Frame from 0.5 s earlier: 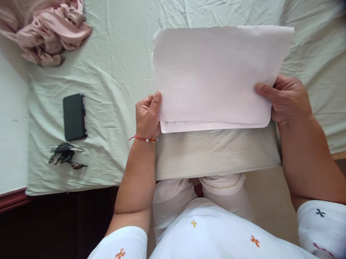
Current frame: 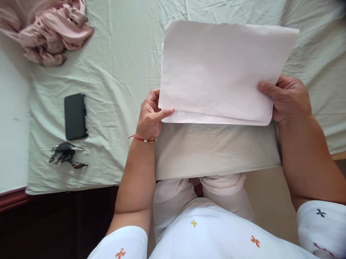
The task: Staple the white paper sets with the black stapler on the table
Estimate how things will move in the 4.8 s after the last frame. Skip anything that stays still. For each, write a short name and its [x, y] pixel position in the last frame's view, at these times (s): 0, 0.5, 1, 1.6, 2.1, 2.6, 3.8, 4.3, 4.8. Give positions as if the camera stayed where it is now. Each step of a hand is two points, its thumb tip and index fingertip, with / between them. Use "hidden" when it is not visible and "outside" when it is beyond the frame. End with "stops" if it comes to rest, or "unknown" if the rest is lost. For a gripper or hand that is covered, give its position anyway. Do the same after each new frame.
stack of white paper sheets: [223, 72] [222, 75] [217, 81] [217, 85] [218, 84] [215, 89] [215, 87] [200, 161] [225, 152]
left hand: [176, 108]/[167, 93] [178, 105]/[170, 103] [169, 97]/[165, 104] [172, 98]/[164, 105] [169, 96]/[159, 103] [162, 93]/[156, 104] [168, 98]/[167, 99] [182, 142]/[180, 141] [201, 140]/[186, 145]
right hand: [257, 88]/[260, 77] [257, 88]/[259, 77] [256, 88]/[256, 80] [254, 89]/[255, 80] [255, 89]/[255, 81] [254, 91]/[253, 82] [254, 89]/[250, 88] [265, 83]/[238, 98] [260, 128]/[243, 115]

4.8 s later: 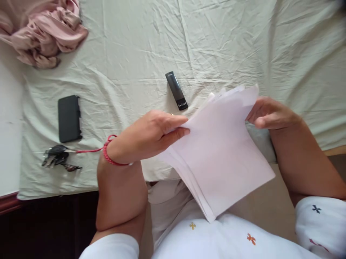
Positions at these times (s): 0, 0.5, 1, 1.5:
stack of white paper sheets: [219, 150] [221, 122] [220, 112] [214, 114]
left hand: [195, 138]/[180, 144] [155, 91]/[160, 96] [174, 105]/[169, 114] [161, 94]/[158, 103]
right hand: [252, 124]/[237, 113] [236, 96]/[239, 93] [240, 92]/[244, 84] [239, 95]/[240, 84]

